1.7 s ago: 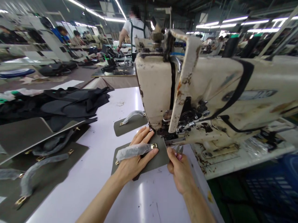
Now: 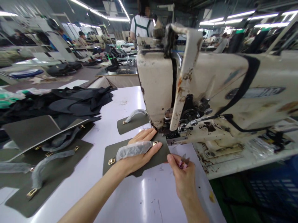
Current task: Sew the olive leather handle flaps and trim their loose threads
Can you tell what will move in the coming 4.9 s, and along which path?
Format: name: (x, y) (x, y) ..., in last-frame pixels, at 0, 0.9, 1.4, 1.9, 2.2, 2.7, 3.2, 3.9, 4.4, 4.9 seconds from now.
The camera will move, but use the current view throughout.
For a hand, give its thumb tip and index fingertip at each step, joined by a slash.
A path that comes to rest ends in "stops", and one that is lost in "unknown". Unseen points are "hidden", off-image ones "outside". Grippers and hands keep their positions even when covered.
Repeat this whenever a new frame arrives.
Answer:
olive leather flap with wrapped handle: (136, 157) (134, 151) (133, 145) (128, 144) (128, 145) (131, 153) (144, 173) (166, 171) (166, 172) (164, 174)
pink thread snips: (183, 162) (180, 155) (176, 149) (169, 147) (168, 145) (168, 146) (173, 147) (179, 144) (180, 148) (182, 151)
left hand: (159, 145)/(157, 134) (162, 139)/(161, 137) unknown
right hand: (169, 156)/(168, 166) (167, 148)/(163, 157) (165, 140)/(160, 148) (160, 139)/(155, 143) (159, 139)/(155, 146) (159, 137)/(154, 145) (161, 140)/(157, 145) (163, 144)/(164, 148) (164, 150)/(165, 154) (165, 151)/(164, 155)

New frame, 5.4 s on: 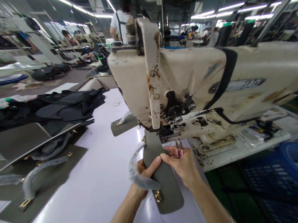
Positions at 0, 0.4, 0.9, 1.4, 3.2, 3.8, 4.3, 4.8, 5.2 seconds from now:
olive leather flap with wrapped handle: (159, 170) (161, 171) (159, 166) (158, 157) (144, 149) (141, 146) (141, 144) (146, 149) (149, 148)
pink thread snips: (179, 151) (177, 153) (180, 146) (177, 138) (169, 139) (168, 140) stops
left hand: (162, 157)/(161, 158) (161, 155)/(161, 153) (154, 142)/(161, 146) (151, 134)/(153, 133) unknown
right hand: (162, 154)/(160, 151) (166, 150)/(168, 161) (163, 149)/(163, 156) (161, 140)/(161, 144) (157, 135)/(157, 147) (157, 136)/(156, 147) (157, 136)/(156, 147) (152, 142)/(153, 148) (154, 141)/(156, 146)

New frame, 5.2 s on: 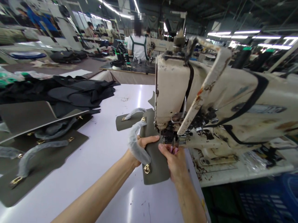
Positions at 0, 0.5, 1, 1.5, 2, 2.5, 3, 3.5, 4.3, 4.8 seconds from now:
olive leather flap with wrapped handle: (153, 151) (153, 147) (153, 148) (153, 148) (156, 152) (156, 148) (155, 147) (155, 143) (153, 139) (152, 134)
pink thread snips: (174, 148) (174, 145) (174, 146) (176, 150) (187, 146) (187, 144) (185, 147) (181, 150) (180, 157) (179, 152)
left hand: (161, 137)/(160, 133) (159, 134)/(159, 132) (160, 134)/(159, 131) (158, 136)/(157, 134) (163, 142)/(157, 138) (161, 138)/(155, 133) (162, 137)/(155, 131) (160, 134)/(157, 128) unknown
right hand: (160, 145)/(161, 150) (160, 142)/(159, 147) (160, 141)/(159, 148) (160, 146)/(158, 152) (171, 147)/(168, 143) (171, 145)/(169, 138) (170, 145)/(167, 141) (167, 145)/(165, 139) (164, 153)/(163, 163) (164, 146)/(163, 156)

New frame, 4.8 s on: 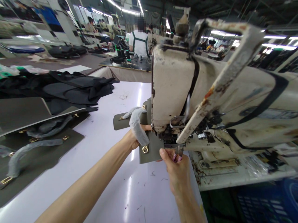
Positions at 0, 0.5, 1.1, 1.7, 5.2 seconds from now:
olive leather flap with wrapped handle: (150, 135) (149, 129) (145, 126) (133, 130) (130, 140)
pink thread snips: (178, 155) (169, 156) (165, 153) stops
left hand: (153, 124)/(157, 123) (154, 122)/(156, 120) (151, 120)/(151, 118) (140, 128)/(138, 122) unknown
right hand: (162, 149)/(161, 159) (157, 146)/(154, 158) (156, 142)/(152, 153) (157, 144)/(155, 158) (159, 142)/(151, 149)

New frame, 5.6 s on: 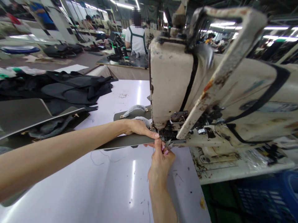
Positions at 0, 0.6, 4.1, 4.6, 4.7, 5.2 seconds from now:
olive leather flap with wrapped handle: (125, 139) (130, 171) hidden (139, 140) stops
pink thread snips: (167, 147) (168, 149) hidden hidden hidden (163, 184)
olive leather flap with wrapped handle: hidden hidden (51, 125) (77, 125) (82, 126) (103, 126)

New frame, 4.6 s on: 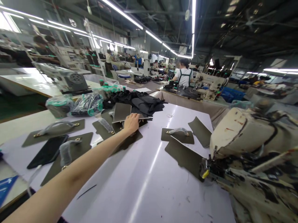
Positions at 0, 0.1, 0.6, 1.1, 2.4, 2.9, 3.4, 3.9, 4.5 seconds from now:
pink thread snips: hidden hidden (210, 209) (245, 221) (220, 185) (219, 180) (218, 178) (216, 180) (211, 177)
olive leather flap with wrapped handle: (142, 127) (144, 128) (153, 133) (171, 173) (183, 154) (185, 151) (185, 150) (186, 149) (180, 144)

